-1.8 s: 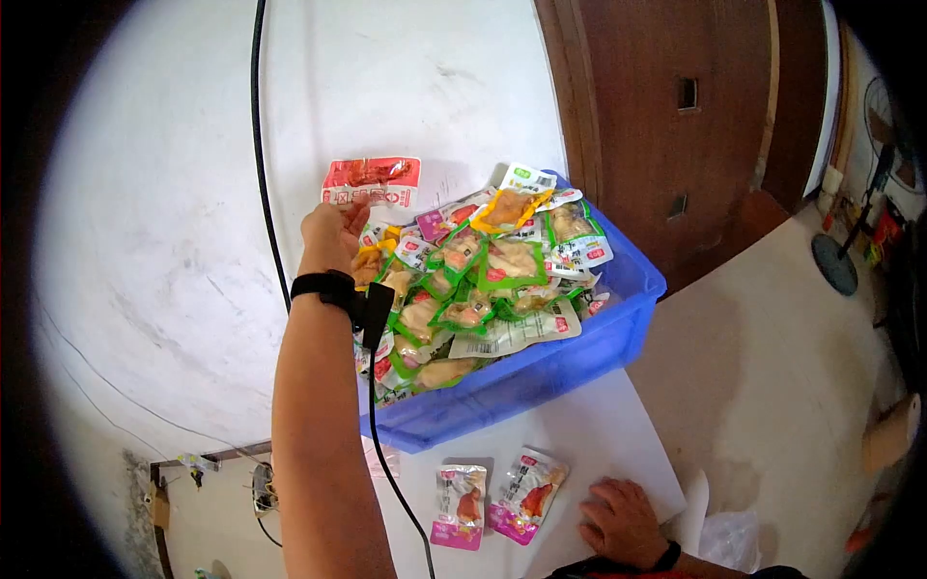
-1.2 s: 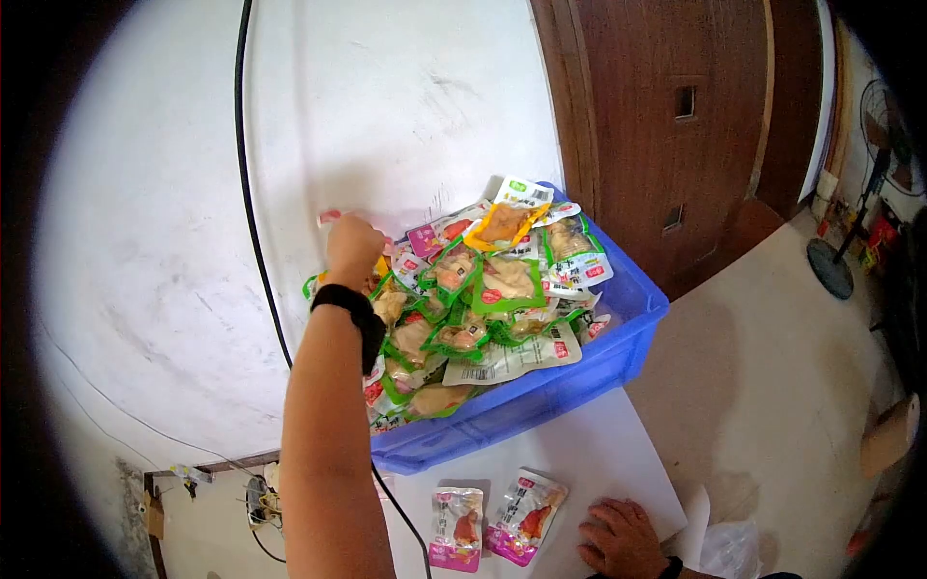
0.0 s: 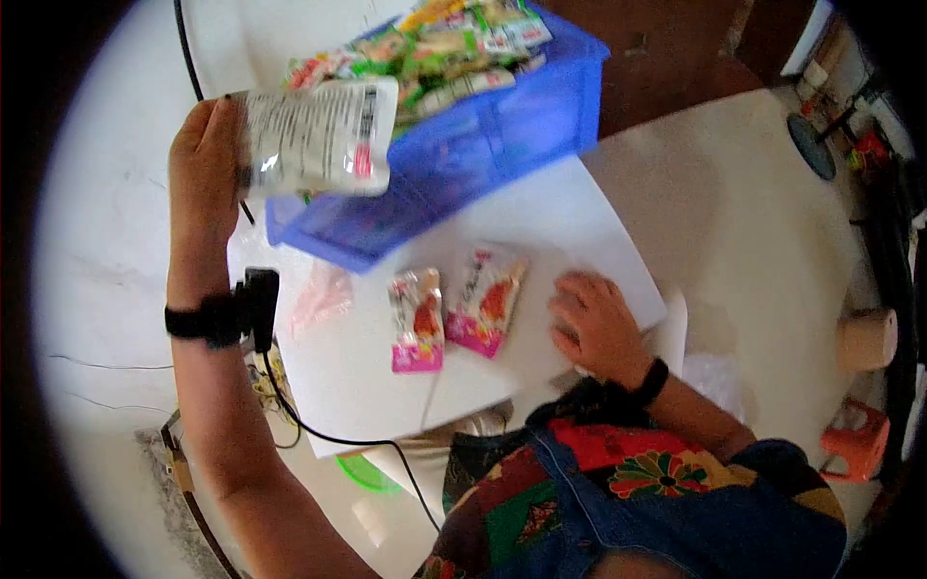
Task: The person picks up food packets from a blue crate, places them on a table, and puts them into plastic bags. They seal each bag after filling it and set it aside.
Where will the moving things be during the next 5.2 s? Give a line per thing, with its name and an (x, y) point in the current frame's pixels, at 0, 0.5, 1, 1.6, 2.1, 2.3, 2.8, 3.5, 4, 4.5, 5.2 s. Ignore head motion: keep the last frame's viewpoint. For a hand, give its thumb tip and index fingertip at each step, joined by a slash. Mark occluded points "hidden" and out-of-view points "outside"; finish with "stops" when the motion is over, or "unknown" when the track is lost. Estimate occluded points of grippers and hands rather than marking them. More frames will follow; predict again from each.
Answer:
pink and white snack packet: (487, 298) (492, 299) (434, 309) (426, 318) stops
pink and white snack packet: (314, 139) (433, 307) (373, 347) stops
clear zip bag: hidden hidden hidden (295, 277) (293, 275) (295, 273) (293, 269) (257, 300) (247, 322) (237, 335) (216, 374)
left hand: (240, 100)/(250, 110) (461, 381)/(460, 362) (355, 404)/(344, 385) (294, 304)/(291, 301) (294, 304)/(290, 303) (302, 297)/(295, 296) (291, 292)/(291, 293) (242, 342)/(243, 335) (231, 387)/(235, 377) (221, 399)/(228, 391) (210, 438)/(216, 428)
right hand: (557, 327)/(557, 300) (502, 342)/(506, 285) (425, 361)/(414, 306) (883, 339)/(886, 327) unknown

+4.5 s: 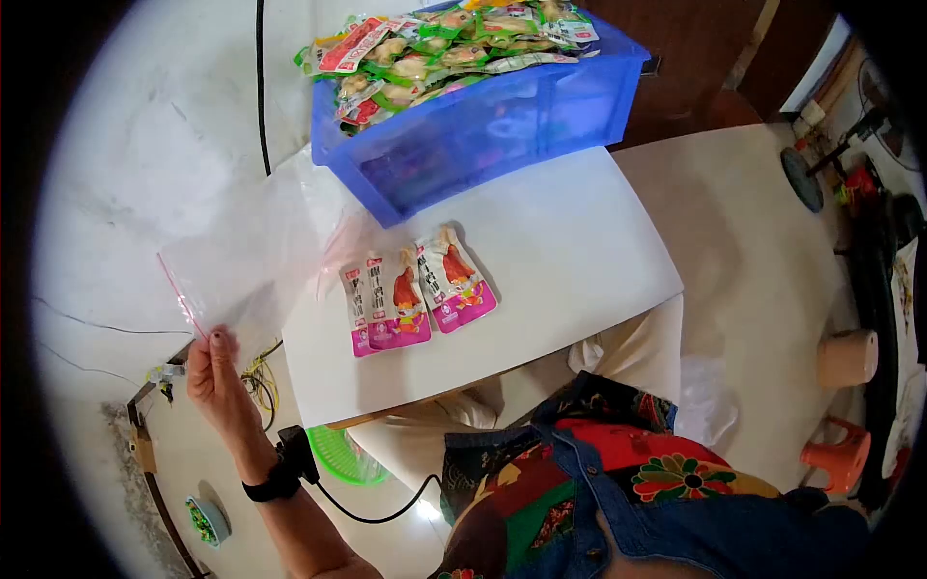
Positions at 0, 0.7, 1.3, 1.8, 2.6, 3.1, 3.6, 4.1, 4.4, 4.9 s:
pink and white snack packet: (395, 300) (395, 300) (395, 300) (395, 300) (395, 300) (395, 300) (398, 295) (389, 295) (462, 377) (523, 298)
clear zip bag: (246, 261) (222, 282) (369, 203) (544, 250) (525, 262) (548, 260) (537, 259) (547, 257) (548, 252) (569, 260)
left hand: (211, 333)/(221, 325) (194, 363)/(204, 353) (311, 286)/(319, 280) (521, 324)/(523, 321) (527, 323)/(523, 319) (478, 309)/(479, 292) (400, 317)/(363, 299) (375, 307)/(372, 310) (420, 366)/(424, 363) (505, 325)/(509, 300)
right hand: (596, 346)/(602, 339) (725, 481)/(720, 475) outside (568, 316)/(565, 292) (578, 304)/(573, 298) (579, 299)/(578, 293) (567, 306)/(568, 302) (567, 306)/(568, 303) (565, 301)/(567, 300) (561, 332)/(558, 326)

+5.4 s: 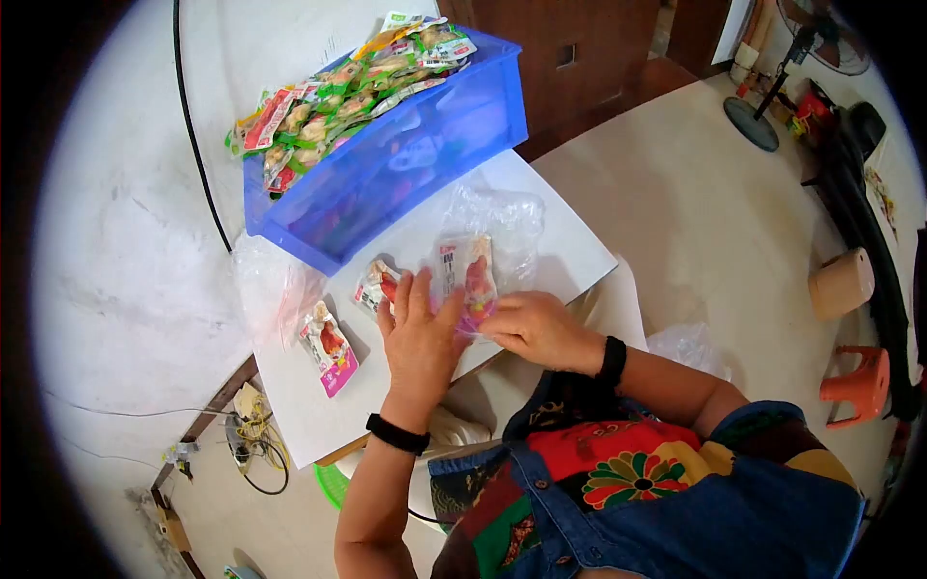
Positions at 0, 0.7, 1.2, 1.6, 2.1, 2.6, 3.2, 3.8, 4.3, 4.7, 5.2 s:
pink and white snack packet: (329, 349) (329, 349) (329, 349) (329, 349) (329, 349) (329, 349) (329, 349) (335, 354) (469, 338) (481, 265) (465, 250)
pink and white snack packet: (380, 288) (380, 288) (397, 300) (375, 307) (462, 396) (493, 280) (496, 239) stops
pink and white snack packet: (466, 275) (460, 246) (451, 249) (451, 249) (451, 249) (451, 249) (451, 249) (451, 249) (451, 249) (451, 249) hidden
clear zip bag: (490, 253) (478, 263) (470, 277) (470, 280) (470, 276) (478, 263) (471, 279) (471, 274) (475, 260) (478, 254) (469, 273)
left hand: (456, 329)/(454, 286) (467, 287)/(464, 282) (411, 305)/(360, 289) (372, 313)/(360, 301) (430, 397)/(441, 396) (482, 312)/(490, 309) (385, 374)/(370, 362) (337, 367)/(336, 361) (453, 363)/(459, 337) (473, 296)/(474, 271) (422, 340)/(425, 322)
right hand: (493, 331)/(490, 327) (522, 315)/(518, 311) (517, 329)/(518, 325) (514, 325)/(517, 322) (507, 317)/(511, 313) (502, 337)/(502, 330) (505, 334)/(506, 330) (504, 331)/(506, 325) (501, 329)/(502, 319) (495, 333)/(495, 325) (509, 351)/(504, 340)

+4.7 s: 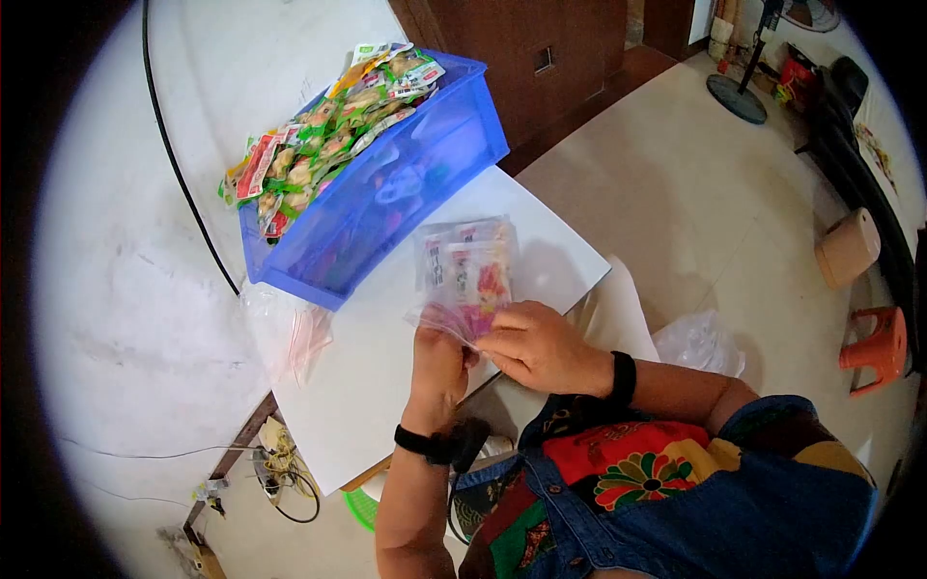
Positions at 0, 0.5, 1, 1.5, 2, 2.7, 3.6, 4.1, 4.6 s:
pink and white snack packet: (472, 287) (456, 273) (453, 271) hidden hidden hidden hidden hidden hidden
pink and white snack packet: (488, 236) (488, 236) (490, 258) hidden hidden hidden hidden hidden hidden
clear zip bag: (465, 278) (470, 290) (471, 272) (438, 275) (432, 311) (411, 301) (420, 292) (414, 290) (397, 316)
left hand: (469, 317)/(467, 293) (424, 365)/(426, 347) (404, 338)/(400, 334) (349, 342)/(339, 341) (316, 375)/(300, 369) (296, 329)/(290, 310) (332, 337)/(328, 350) (304, 351)/(308, 355) (277, 344)/(285, 351)
right hand: (490, 352)/(489, 344) (509, 367)/(502, 357) (533, 319)/(531, 315) (492, 227)/(508, 215) (460, 262)/(475, 249) (377, 238)/(373, 255) (367, 249)/(370, 259) (375, 232)/(373, 242) (337, 323)/(332, 298)

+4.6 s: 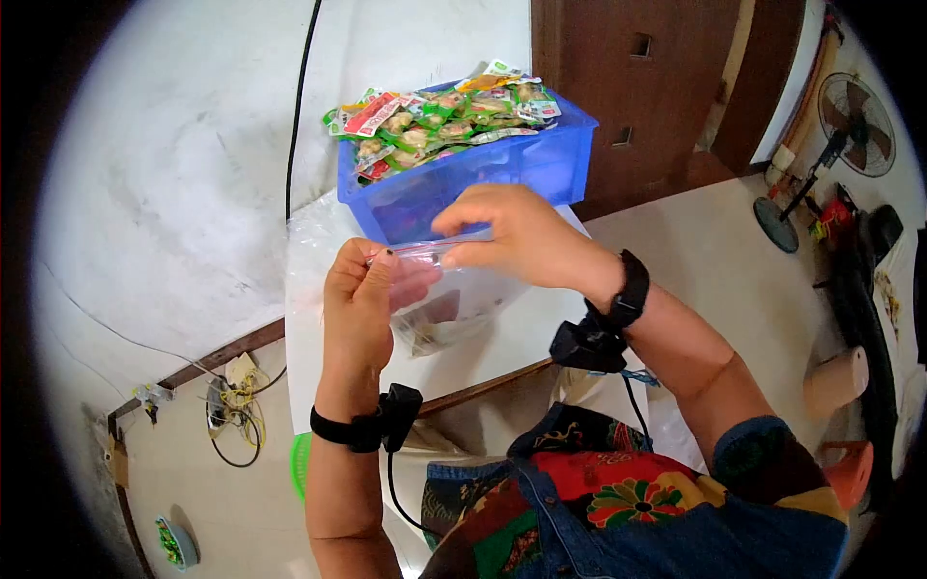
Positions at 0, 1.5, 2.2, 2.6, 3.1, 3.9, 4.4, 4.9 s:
clear zip bag: (446, 294) (344, 481) hidden hidden hidden hidden hidden hidden
green and white snack packet: hidden hidden (446, 104) (446, 104) (446, 104) (440, 88) (442, 193) (500, 280)
left hand: (384, 244)/(388, 254) (310, 503)/(311, 504) (186, 323)/(190, 323) (242, 141)/(241, 146) (382, 98)/(374, 104) (432, 107)/(427, 104) (420, 183)/(426, 161) (435, 189)/(433, 176)
right hand: (456, 248)/(457, 228) (494, 339)/(501, 329) (493, 354)/(501, 339) (564, 317)/(571, 313) (572, 301)/(579, 300) stops

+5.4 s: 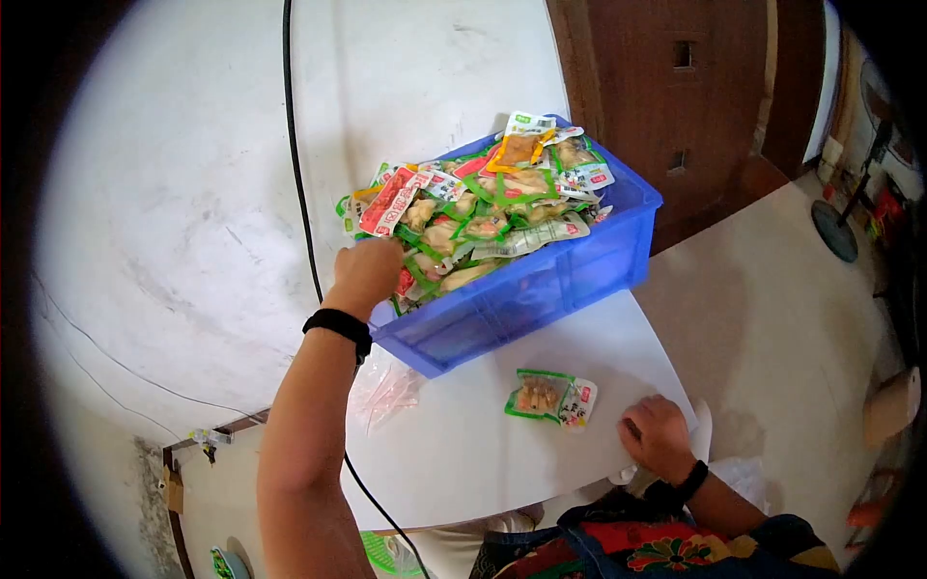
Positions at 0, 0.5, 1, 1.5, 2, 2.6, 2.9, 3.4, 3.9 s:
green and white snack packet: (550, 398) (550, 398) (556, 394) (553, 397) (552, 397) (552, 397) (549, 399) (524, 409) (512, 432)
green and white snack packet: (395, 262) (354, 316) (483, 421) (492, 438) stops
green and white snack packet: (427, 207) (427, 207) (427, 207) (427, 207) (413, 188) (401, 410) (438, 473) (450, 464) (450, 464)
clear zip bag: hidden hidden hidden hidden hidden hidden (359, 390) (357, 370) (342, 379)
left hand: (393, 260)/(387, 255) (309, 306)/(320, 325) (504, 456)/(497, 454) (427, 229)/(430, 225) (371, 193)/(379, 181) (332, 391)/(347, 383) (418, 431)/(433, 428) (362, 393)/(361, 389) (323, 397)/(321, 398)
right hand: (624, 423)/(634, 419) (630, 426)/(633, 411) (580, 434)/(581, 399) (578, 437)/(577, 405) (579, 437)/(579, 405) (579, 437)/(578, 404) (572, 435)/(577, 390) (548, 457)/(553, 408) (552, 458)/(545, 429)

